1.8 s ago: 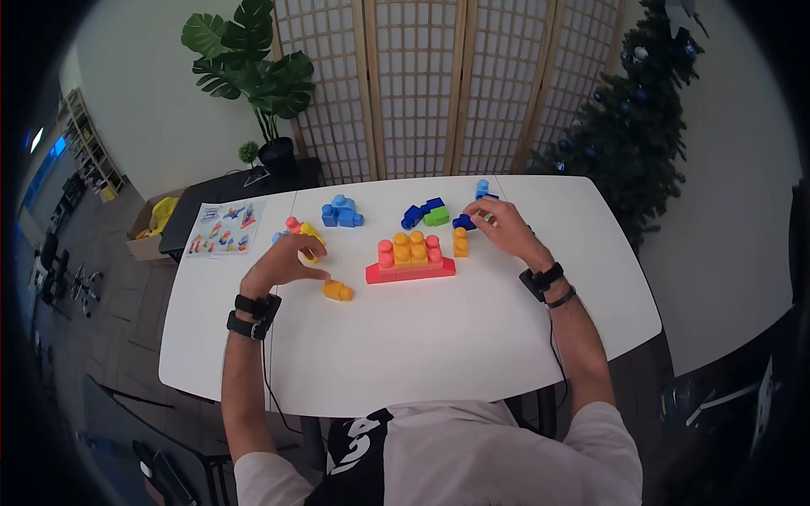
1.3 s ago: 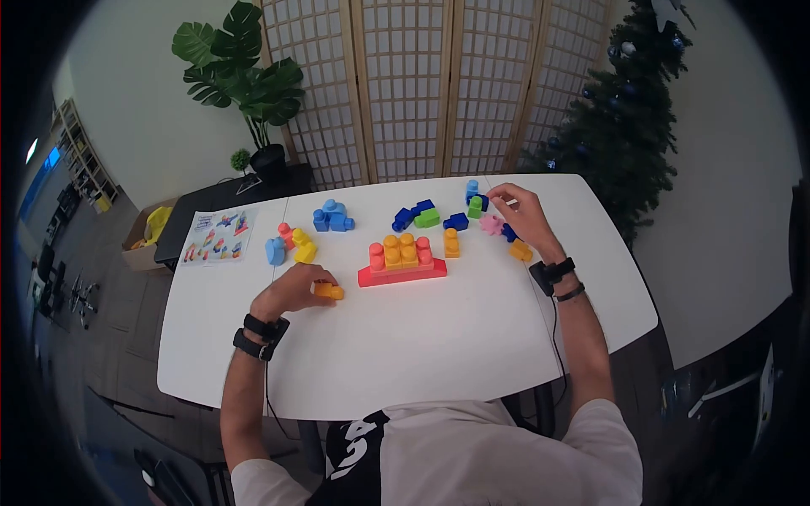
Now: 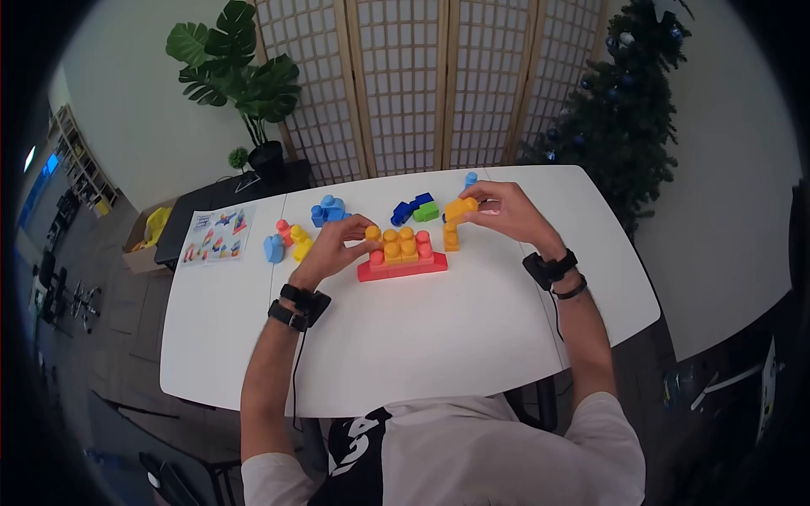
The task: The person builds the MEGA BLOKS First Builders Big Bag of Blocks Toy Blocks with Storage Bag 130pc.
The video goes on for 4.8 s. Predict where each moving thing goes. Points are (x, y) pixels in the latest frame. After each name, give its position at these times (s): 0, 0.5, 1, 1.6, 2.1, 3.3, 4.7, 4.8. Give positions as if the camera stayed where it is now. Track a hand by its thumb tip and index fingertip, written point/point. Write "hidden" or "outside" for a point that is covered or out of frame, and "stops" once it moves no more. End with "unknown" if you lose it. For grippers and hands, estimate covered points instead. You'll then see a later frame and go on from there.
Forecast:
orange single-stud block: (461, 209) (420, 230) stops
orange two-stud block: (451, 238) hidden hidden (450, 235) (404, 209) (396, 236) stops
left hand: (378, 241)/(373, 226) (378, 242)/(376, 229) (384, 250)/(378, 231) (389, 268)/(379, 228) (389, 267)/(372, 191) (393, 267)/(391, 222) (320, 234)/(296, 210) (314, 244)/(289, 222)
right hand: (467, 211)/(462, 195) (419, 238)/(416, 222) (413, 265)/(414, 222) (448, 235)/(465, 233) (418, 206)/(419, 195) (410, 260)/(401, 221) stops

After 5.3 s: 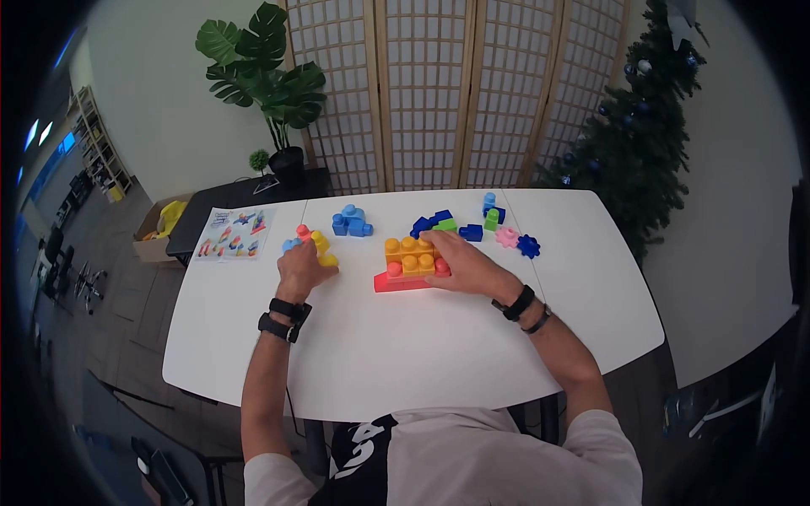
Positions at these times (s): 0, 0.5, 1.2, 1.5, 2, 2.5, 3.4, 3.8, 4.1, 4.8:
yellow single-stud block: (320, 240) (333, 244) (368, 218) (405, 191) (444, 205) (443, 237) stops
yellow single-stud block: (328, 261) (333, 259) (354, 231) (391, 208) (386, 229) (392, 240) stops
dark blue block: (471, 233) (471, 233) (471, 233) (471, 233) (471, 233) (471, 233) (471, 233) (472, 232) (475, 237) (463, 198)
dark blue block: (420, 228) (420, 228) (420, 228) (420, 228) (420, 228) (420, 228) (420, 228) (420, 228) (420, 228) (374, 208)
left hand: (333, 266)/(311, 250) (348, 262)/(328, 234) (371, 230)/(365, 206) (408, 209)/(399, 173) (396, 236)/(389, 222) (401, 248)/(395, 230) (403, 248)/(396, 227) (394, 220)/(394, 218) (412, 240)/(408, 231) (366, 204)/(358, 200)
right hand: (428, 276)/(424, 235) (426, 279)/(425, 235) (418, 222)/(418, 202) (410, 209)/(408, 179) (447, 214)/(444, 194) (446, 247)/(442, 227) (495, 198)/(493, 191) (479, 236)/(472, 222) (478, 239)/(478, 232) (466, 205)/(463, 178)

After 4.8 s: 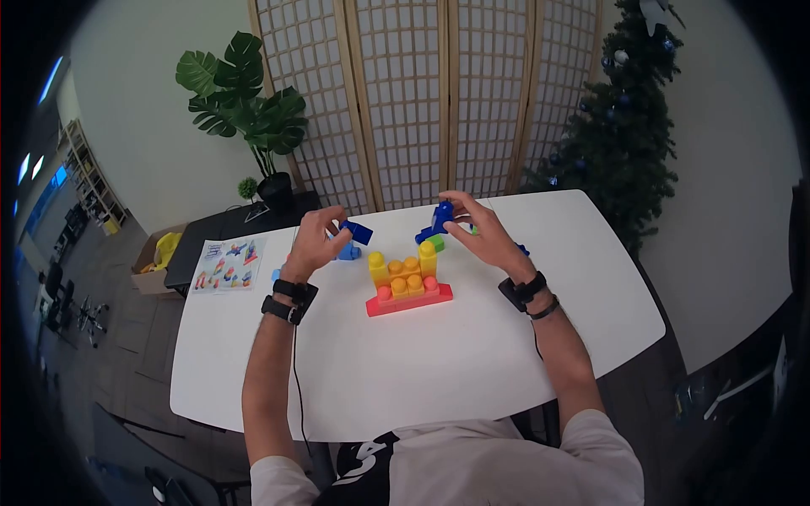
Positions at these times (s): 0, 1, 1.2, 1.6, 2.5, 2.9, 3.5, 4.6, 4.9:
dark blue block: (443, 215) (410, 258) stops
dark blue block: (357, 233) (393, 256) stops
green block: (437, 243) (437, 243) (437, 243) (437, 243) (437, 243) (437, 243) (437, 243) (372, 251) (375, 250)
green block: (477, 231) (477, 231) (477, 231) (472, 239) (461, 256) (463, 255) (465, 253) (452, 224) (426, 242)
left hand: (349, 229)/(341, 225) (393, 265)/(389, 247) (396, 266)/(390, 247) (366, 239)/(366, 224) (383, 252)/(390, 244) (389, 261)/(392, 251) (365, 249)/(363, 235) (383, 265)/(377, 245) (385, 262)/(377, 242)
right hand: (447, 221)/(442, 195) (418, 262)/(413, 245) (418, 263)/(412, 243) (444, 227)/(441, 204) (453, 263)/(442, 236) (431, 263)/(420, 248) (451, 254)/(446, 233) (453, 228)/(449, 203) (427, 247)/(416, 222)

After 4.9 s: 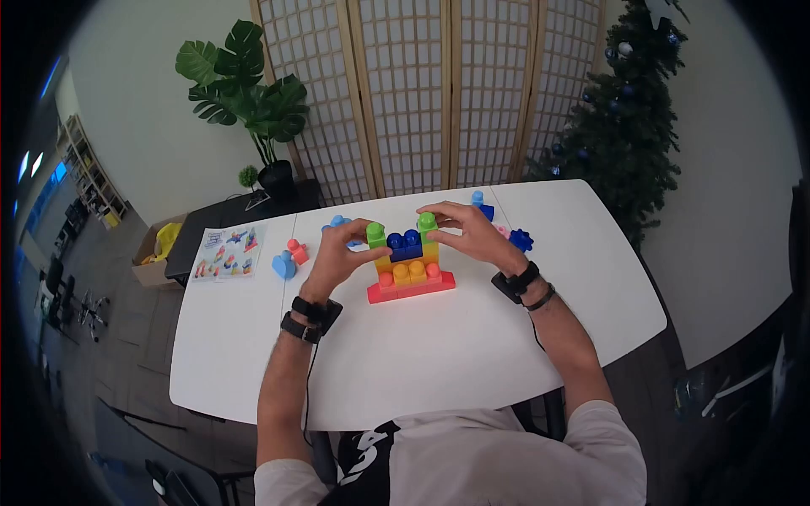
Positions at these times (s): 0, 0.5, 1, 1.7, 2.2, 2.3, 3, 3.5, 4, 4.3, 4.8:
dark blue block: (430, 218) (430, 218) (430, 218) (364, 201) (392, 217) (393, 231) (393, 235) stops
dark blue block: (486, 213) (486, 213) (460, 215) (447, 200) (430, 181) (424, 188) (411, 233) stops
left hand: (386, 248)/(378, 228) (363, 222)/(359, 202) (385, 232)/(388, 218) (359, 208)/(358, 200) (390, 222)/(388, 204) (392, 236)/(391, 218) (397, 247)/(395, 228) (396, 249)/(394, 233) (406, 253)/(391, 240) (406, 254)/(394, 234) (330, 244)/(332, 227)
right hand: (429, 233)/(418, 208) (471, 194)/(465, 180) (468, 216)/(455, 203) (430, 228)/(423, 214) (435, 186)/(433, 162) (430, 193)/(425, 169) (414, 245)/(408, 215) (416, 252)/(407, 219) (417, 254)/(407, 221) (417, 254)/(405, 219) (421, 231)/(424, 183)

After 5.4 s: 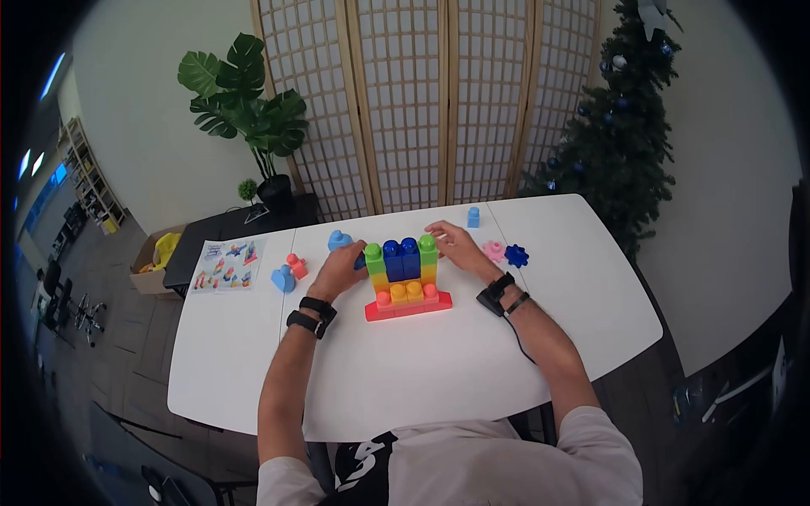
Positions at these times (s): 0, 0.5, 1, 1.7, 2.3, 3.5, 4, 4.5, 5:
medium blue block: (349, 236) (375, 218) (379, 221) (391, 239) (392, 249) stops
medium blue block: (359, 261) (393, 206) (420, 192) (409, 237) (410, 246) stops
light blue wide rounded block: (339, 240) (339, 240) (339, 240) (339, 240) (339, 240) (398, 227) stops
light blue narrow block: (473, 218) (473, 218) (473, 218) (473, 218) (473, 218) (473, 218) (418, 164) (394, 204) (395, 204)
left hand: (366, 263)/(365, 247) (388, 223)/(384, 197) (392, 233)/(389, 194) (403, 257)/(397, 238) (330, 241)/(332, 212) (397, 240)/(398, 220) (399, 245)/(399, 223) (401, 247)/(401, 227) (402, 254)/(402, 235)
right hand: (429, 235)/(425, 229) (403, 214)/(398, 201) (429, 194)/(426, 178) (415, 247)/(412, 224) (471, 201)/(457, 203) (478, 203)/(480, 189) (421, 162)/(422, 142) (396, 216)/(389, 186) (396, 233)/(389, 200)

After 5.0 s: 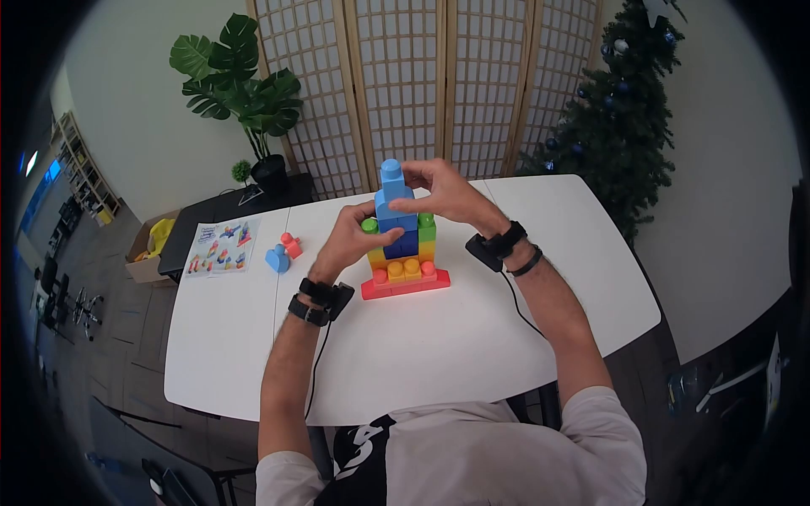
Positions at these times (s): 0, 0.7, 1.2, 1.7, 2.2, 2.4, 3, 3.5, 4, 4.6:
light blue wide rounded block: (277, 258) (277, 258) (278, 260) (271, 254) (351, 263) (380, 265) (392, 262) stops
coral red small block: (291, 245) (291, 245) (291, 245) (291, 245) (291, 245) (291, 245) (291, 245) (291, 245) (288, 244) (321, 250)
left hand: (399, 231)/(399, 211) (302, 258)/(297, 240) (279, 271)/(260, 243) (270, 254)/(266, 247) (344, 271)/(344, 243) (372, 274)/(372, 247) (378, 270)/(384, 250) (371, 272)/(388, 249) (296, 237)/(278, 236) (309, 257)/(304, 244)
right hand: (394, 208)/(386, 175) (509, 203)/(507, 197) (508, 224)/(508, 218) (506, 216)/(504, 211) (483, 223)/(481, 216) (486, 224)/(483, 218) (469, 244)/(466, 236) (443, 281)/(432, 249) (447, 275)/(441, 246) (445, 253)/(438, 240)

